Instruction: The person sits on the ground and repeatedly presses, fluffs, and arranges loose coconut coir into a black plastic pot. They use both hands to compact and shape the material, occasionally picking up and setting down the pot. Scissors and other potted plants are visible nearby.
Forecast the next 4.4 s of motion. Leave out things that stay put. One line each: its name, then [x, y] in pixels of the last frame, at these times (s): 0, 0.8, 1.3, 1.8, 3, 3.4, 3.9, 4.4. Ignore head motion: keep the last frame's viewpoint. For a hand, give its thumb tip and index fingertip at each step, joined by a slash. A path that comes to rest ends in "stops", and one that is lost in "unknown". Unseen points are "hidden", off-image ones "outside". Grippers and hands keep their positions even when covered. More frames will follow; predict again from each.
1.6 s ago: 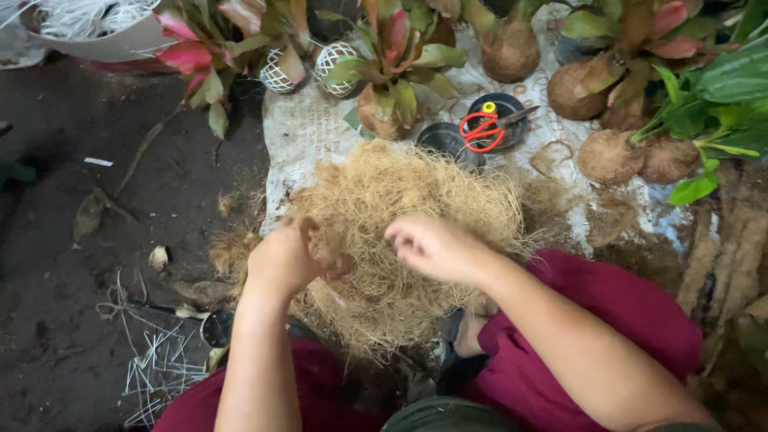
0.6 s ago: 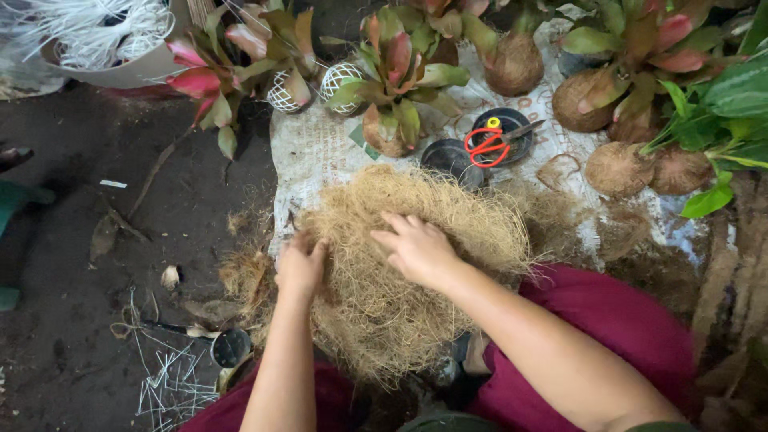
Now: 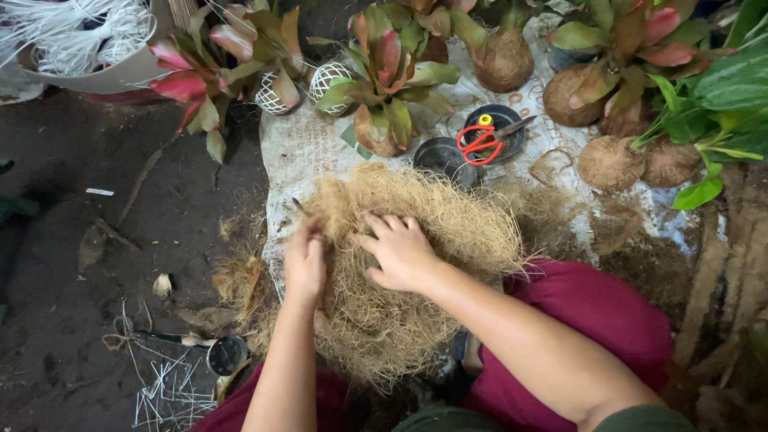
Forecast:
large pile of coconut coir: [406, 266] [394, 266] [395, 267] [398, 269] [394, 271] [395, 254] [382, 252] [380, 252]
left hand: [316, 234]/[316, 215] [370, 254]/[346, 222] [400, 276]/[378, 236] [368, 249]/[355, 236] [355, 241]/[343, 215] [412, 281]/[383, 246] [399, 290]/[375, 250] [395, 292]/[367, 251]
right hand: [372, 269]/[360, 238] [379, 272]/[378, 222] [399, 253]/[397, 210] [393, 230]/[388, 207] [392, 229]/[374, 213] [408, 285]/[397, 242] [437, 326]/[420, 272] [551, 221]/[555, 190]

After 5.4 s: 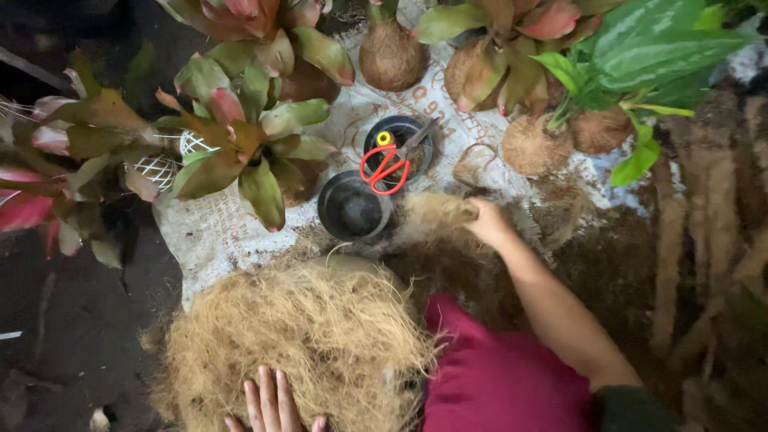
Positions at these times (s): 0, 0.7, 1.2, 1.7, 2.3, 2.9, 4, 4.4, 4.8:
large pile of coconut coir: [294, 352] [306, 431] outside outside [302, 398] [262, 430] [282, 427] [290, 420] [279, 429]
small tuft of coconut coir: [434, 214] [313, 325] hidden hidden hidden hidden hidden hidden hidden
left hand: [321, 406]/[277, 374] outside/[257, 391] outside/[258, 414] outside/[249, 408] [247, 410]/[263, 393] outside/[183, 419] outside/[253, 423] outside/[258, 409] outside/[204, 400]
right hand: [458, 220]/[458, 203] [332, 396]/[318, 327] outside outside/[274, 350] [316, 327]/[328, 279] [281, 375]/[271, 330] [302, 368]/[305, 320] [297, 416]/[294, 339] [284, 413]/[285, 333]

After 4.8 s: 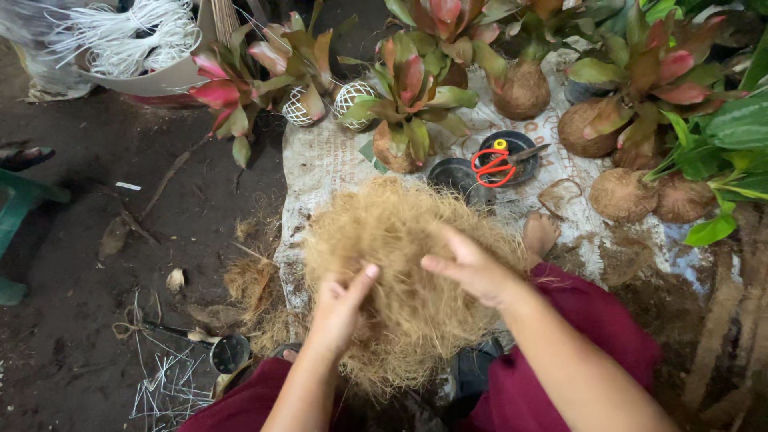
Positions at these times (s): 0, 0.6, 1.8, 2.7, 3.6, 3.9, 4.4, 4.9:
left hand: [373, 268]/[360, 237] [382, 283]/[370, 254] [360, 280]/[342, 240] [359, 263]/[363, 253] [348, 266]/[348, 247] [366, 270]/[363, 251] [389, 280]/[352, 241] [374, 277]/[346, 244]
right hand: [420, 262]/[425, 220] [424, 261]/[437, 220] [460, 264]/[453, 233] [412, 295]/[407, 241] [407, 272]/[410, 233] [422, 264]/[435, 235] [404, 293]/[408, 245] [435, 256]/[468, 223]

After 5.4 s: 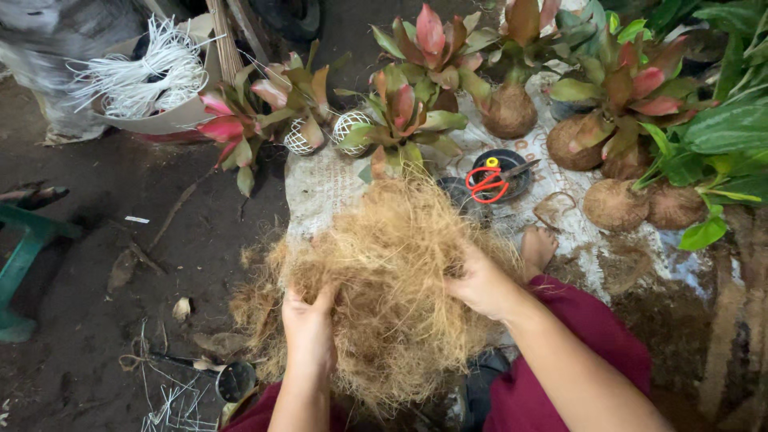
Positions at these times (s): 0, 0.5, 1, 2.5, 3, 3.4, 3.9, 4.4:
left hand: [340, 287]/[319, 262] [363, 283]/[348, 259] [333, 278]/[304, 247] [382, 279]/[355, 272] [363, 276]/[364, 272] [343, 269]/[315, 257] [346, 298]/[304, 272] [335, 309]/[314, 296]
right hand: [430, 282]/[437, 232] [420, 286]/[423, 234] [437, 268]/[442, 222] [412, 268]/[423, 233] [425, 271]/[412, 248] [446, 239]/[447, 211] [429, 284]/[415, 261] [426, 330]/[427, 327]

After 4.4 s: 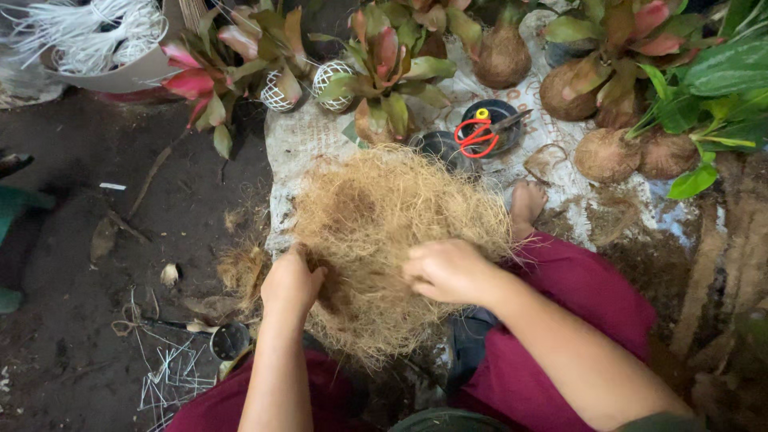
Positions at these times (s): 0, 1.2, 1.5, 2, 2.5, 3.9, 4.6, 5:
left hand: [324, 273]/[303, 261] [352, 267]/[354, 254] [361, 271]/[351, 267] [318, 284]/[309, 270] [358, 272]/[349, 251] [318, 268]/[307, 242] [311, 264]/[300, 223] [339, 269]/[332, 248]
right hand: [418, 290]/[419, 287] [373, 284]/[374, 255] [368, 266]/[369, 257] [401, 244]/[404, 240] [377, 257]/[377, 254] [387, 264]/[390, 261] [383, 306]/[380, 273] [399, 345]/[387, 325]

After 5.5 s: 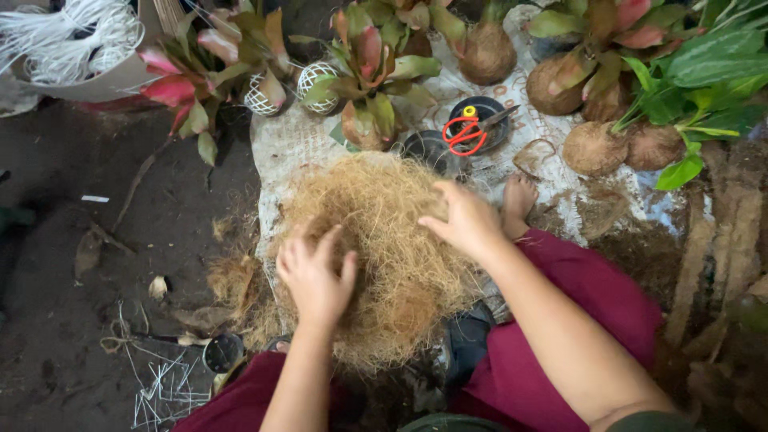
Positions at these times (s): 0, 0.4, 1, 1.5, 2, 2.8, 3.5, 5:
large pile of coconut coir: [378, 258] [380, 261] [384, 260] [387, 260] [394, 259] stops
left hand: [353, 255]/[338, 229] [375, 275]/[349, 237] [367, 259]/[336, 222] [332, 242]/[308, 229] [334, 243]/[308, 235] [312, 236]/[309, 236] [308, 233]/[301, 242] [354, 247]/[334, 216]
right hand: [423, 217]/[437, 187] [441, 195]/[449, 190] [403, 230]/[397, 192] [394, 199]/[390, 175] [383, 187]/[380, 177] [334, 260]/[325, 210] [335, 262]/[335, 205] [357, 243]/[348, 202]

